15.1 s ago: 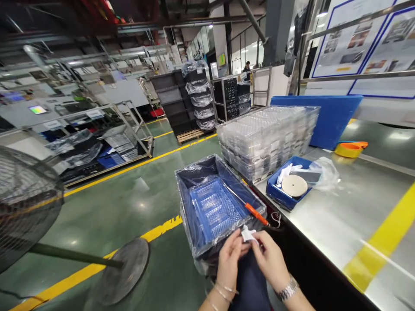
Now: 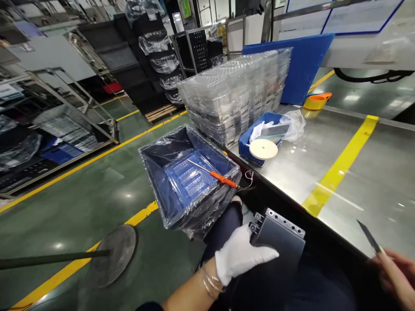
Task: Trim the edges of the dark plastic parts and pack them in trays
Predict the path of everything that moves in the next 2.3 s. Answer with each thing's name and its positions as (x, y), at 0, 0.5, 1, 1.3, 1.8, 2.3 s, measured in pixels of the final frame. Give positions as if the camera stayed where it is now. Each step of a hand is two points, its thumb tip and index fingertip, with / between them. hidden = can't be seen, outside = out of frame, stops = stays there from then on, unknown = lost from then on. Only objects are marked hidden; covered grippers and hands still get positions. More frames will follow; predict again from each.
dark rectangular plastic housing: (272, 257) (258, 243) (260, 246) (252, 241) (255, 266) (263, 282)
slim metal trimming knife: hidden (321, 273) (323, 279) outside (321, 287) (293, 270)
left hand: (281, 255)/(278, 233) (248, 225)/(257, 228) (244, 224)/(256, 225) (238, 214)/(255, 218) (241, 229)/(257, 230) (267, 246)/(280, 255)

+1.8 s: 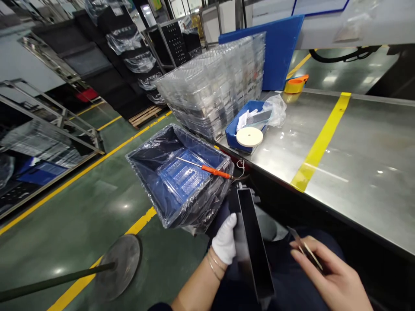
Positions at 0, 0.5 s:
dark rectangular plastic housing: (252, 244) (259, 255)
slim metal trimming knife: (305, 248) (281, 237)
left hand: (236, 214)/(251, 213) (259, 224)/(272, 230)
right hand: (292, 253)/(291, 247) (279, 240)/(279, 243)

